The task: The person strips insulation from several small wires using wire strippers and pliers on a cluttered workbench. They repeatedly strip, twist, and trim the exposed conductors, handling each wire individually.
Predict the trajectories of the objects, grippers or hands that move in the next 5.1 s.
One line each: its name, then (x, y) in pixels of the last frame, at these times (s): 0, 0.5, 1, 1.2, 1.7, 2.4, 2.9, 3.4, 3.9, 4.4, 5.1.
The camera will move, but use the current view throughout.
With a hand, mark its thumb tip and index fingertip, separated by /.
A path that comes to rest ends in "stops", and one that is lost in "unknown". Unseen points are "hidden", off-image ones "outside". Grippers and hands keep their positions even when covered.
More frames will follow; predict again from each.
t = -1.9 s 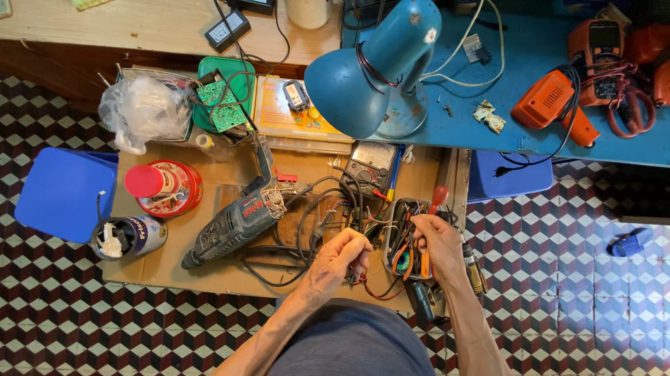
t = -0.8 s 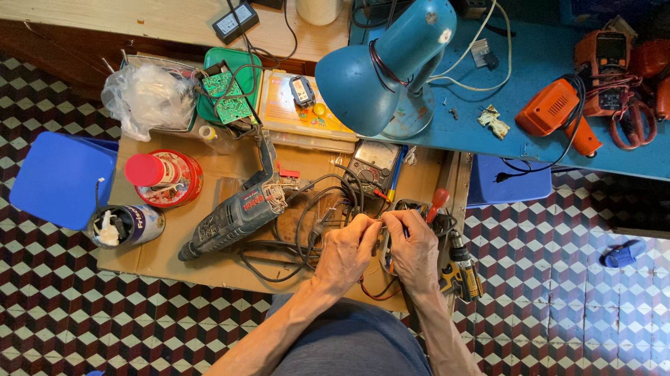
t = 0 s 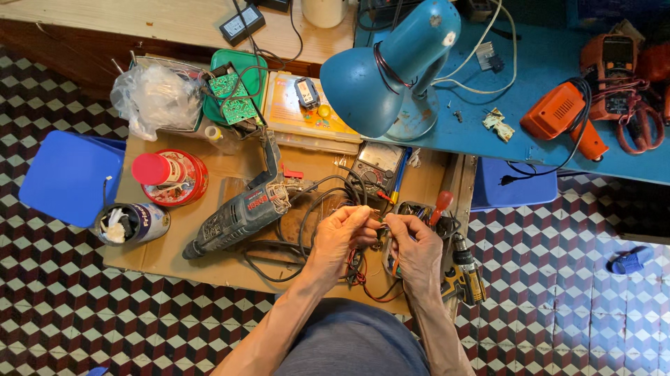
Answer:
bunch of small wire scraps: (377, 219) (355, 219) (348, 225) (348, 222) (349, 224) (362, 221) (362, 221) (358, 220) (354, 214) (354, 217) (352, 219)
left hand: (361, 209)/(370, 213) (343, 214)/(354, 212) (333, 210)/(346, 206) (332, 210)/(346, 207) (332, 212)/(346, 210) (358, 228)/(364, 219) (357, 227)/(369, 222) (359, 225)/(368, 223) (359, 221)/(366, 222) (358, 228)/(361, 219) (353, 222)/(361, 218)
right hand: (391, 217)/(385, 222) (372, 224)/(365, 232) (378, 234)/(371, 228) (378, 234)/(367, 225) (367, 234)/(368, 235) (378, 232)/(368, 231) (383, 229)/(369, 227) (371, 236)/(370, 234) (368, 236)/(372, 229) (367, 232)/(375, 220) (362, 236)/(367, 239)

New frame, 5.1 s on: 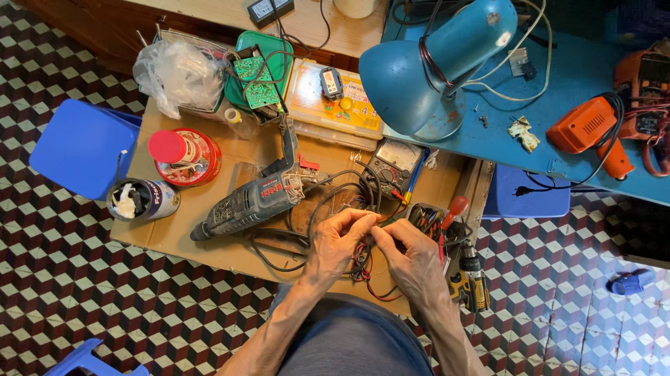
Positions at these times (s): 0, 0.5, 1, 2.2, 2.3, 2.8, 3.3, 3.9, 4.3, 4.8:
short blue wire: hidden (382, 222) (383, 207) (399, 230) (395, 219) (418, 215) (376, 200) (374, 201) (391, 178) (425, 187)
bunch of small wire scraps: (368, 217) (365, 216) (346, 217) (346, 211) (344, 206) (339, 210) hidden hidden hidden hidden
left hand: (371, 220)/(377, 217) (368, 217)/(377, 223) (379, 220)/(383, 227) (384, 238)/(376, 238) (371, 228)/(362, 229) (340, 224)/(332, 226) (369, 183)/(374, 190) (364, 186)/(369, 192) (390, 183)/(392, 186) (425, 201)/(420, 195)
right hand: (378, 235)/(382, 239) (391, 228)/(388, 242) (399, 222)/(397, 240) (439, 218)/(438, 239) (444, 221)/(440, 241) (444, 216)/(434, 234) (372, 210)/(362, 216) (364, 236)/(360, 226) (496, 176)/(492, 170) (541, 127)/(546, 115)

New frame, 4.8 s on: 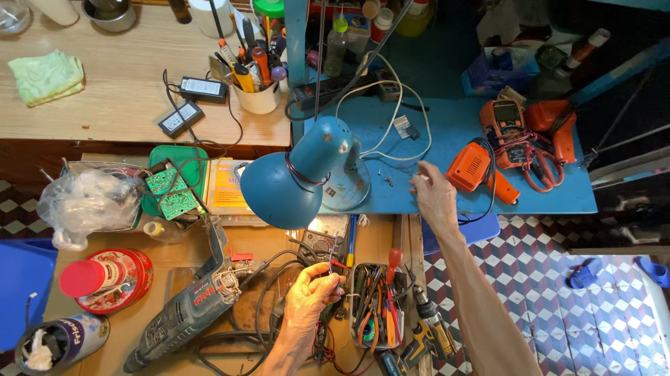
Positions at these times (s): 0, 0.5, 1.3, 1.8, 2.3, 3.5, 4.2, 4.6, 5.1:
short blue wire: (331, 262) (333, 276) (337, 312) (320, 317) (300, 322) (238, 337) (257, 305) (247, 292) (257, 310)
green utility knife: (326, 302) (326, 302) (326, 302) (326, 302) (326, 302) (340, 324) outside outside outside
left hand: (332, 277)/(331, 269) (326, 297)/(332, 291) (335, 313)/(336, 311) (356, 253)/(353, 241) (290, 344)/(289, 333) (216, 363)/(239, 352) (241, 329)/(256, 318) (237, 315)/(251, 303) (245, 311)/(259, 299)
right hand: (418, 177)/(420, 164) (345, 262)/(336, 263) (397, 325)/(393, 336) (390, 330)/(384, 339) (384, 302)/(381, 299) (332, 333)/(338, 330) (290, 349)/(284, 327) (259, 352)/(264, 321) (264, 334)/(259, 308)

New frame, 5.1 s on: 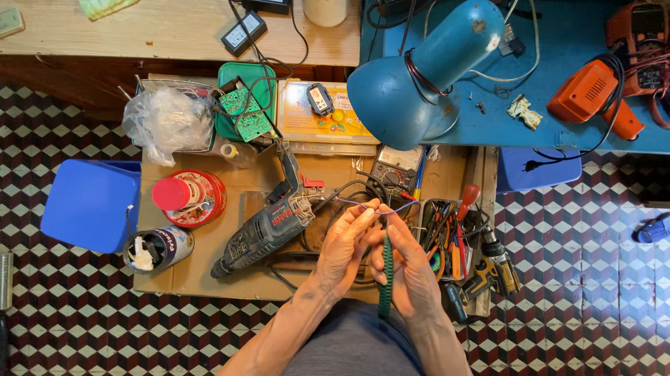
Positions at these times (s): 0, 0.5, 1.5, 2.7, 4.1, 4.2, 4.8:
short blue wire: (381, 211) (392, 211) (391, 218) (395, 231) (386, 248) (387, 248) (377, 268)
green utility knife: (386, 267) (395, 266) (391, 279) (391, 288) (396, 294) (398, 295) (414, 291)
left hand: (369, 211)/(377, 203) (362, 212)/(347, 191) (372, 229)/(372, 226) (368, 239)/(372, 243) (365, 268)/(374, 270) (365, 268)/(376, 270) (356, 278)/(370, 280)
right hand: (397, 230)/(381, 209) (403, 230)/(392, 209) (381, 250)/(379, 221) (381, 257)/(370, 233) (390, 260)/(376, 247) (392, 260)/(378, 246) (417, 247)/(402, 236)

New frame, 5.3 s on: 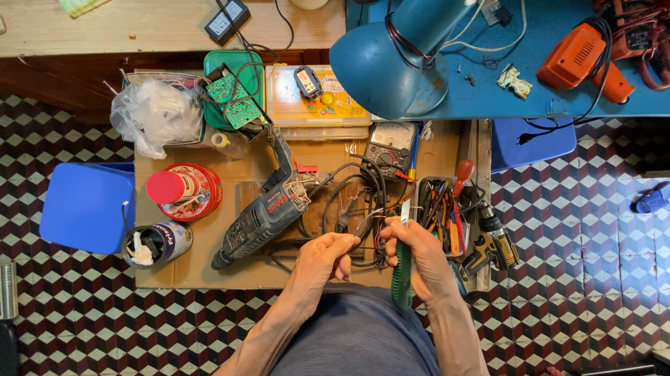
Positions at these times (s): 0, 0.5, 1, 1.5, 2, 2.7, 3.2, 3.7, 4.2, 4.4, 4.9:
short blue wire: (365, 222) (371, 221) (363, 211) (392, 205) (397, 203) (394, 193) (392, 198) (388, 203) (383, 207) (382, 210) (380, 213)
green utility knife: (403, 259) (392, 247) (402, 248) (385, 255) (401, 251) (390, 260) (387, 263) (387, 265) (382, 277) stops
left hand: (347, 238)/(360, 244) (355, 235)/(365, 244) (353, 207)/(354, 202) (359, 201)/(361, 204) (364, 208)/(366, 210) (370, 215)/(370, 225) (363, 215)/(365, 218) (358, 225)/(365, 223) (353, 228)/(358, 230) (351, 230)/(356, 231) (350, 241)/(353, 241)
right hand: (398, 223)/(388, 221) (376, 214)/(372, 221) (392, 210)/(383, 212) (382, 214)/(369, 205) (391, 217)/(378, 209) (380, 226)/(370, 204) (375, 228)/(366, 207) (378, 228)/(366, 216) (368, 242)/(356, 220) (365, 240)/(354, 223) (368, 242)/(353, 230)

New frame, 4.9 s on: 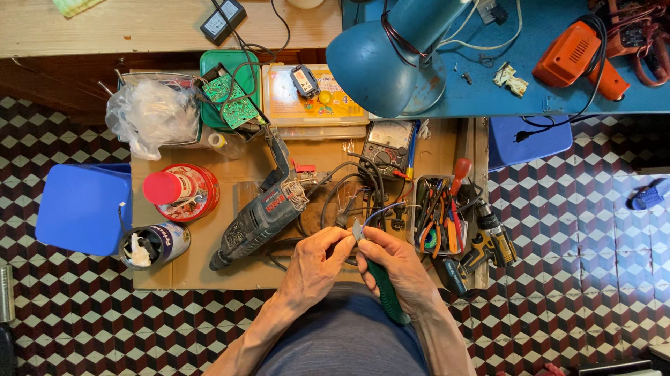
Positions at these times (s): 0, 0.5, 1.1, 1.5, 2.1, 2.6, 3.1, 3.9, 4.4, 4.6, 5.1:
short blue wire: (378, 212) (378, 217) (377, 216) (381, 248) (369, 207) (384, 190) (379, 188) (382, 194) (379, 200) (377, 204) (372, 220)
green utility knife: (379, 278) (380, 278) (381, 279) (427, 259) (394, 266) (393, 252) (385, 253) (386, 255) (386, 256) (386, 256) (400, 252)
left hand: (349, 240)/(352, 240) (348, 246)/(352, 243) (348, 250)/(350, 245) (348, 272)/(351, 270) (343, 236)/(350, 244) (361, 213)/(362, 207) (357, 204)/(362, 201) (359, 217)/(364, 210) (356, 223)/(362, 216) (354, 226)/(361, 220) (349, 240)/(354, 235)
right hand: (367, 242)/(352, 230) (369, 242)/(352, 235) (370, 241)/(353, 235) (430, 213)/(416, 207) (381, 221)/(359, 203) (384, 208)/(366, 192) (369, 217)/(361, 193) (374, 217)/(361, 209) (376, 217)/(361, 213) (376, 217)/(360, 214) (391, 209)/(373, 205)

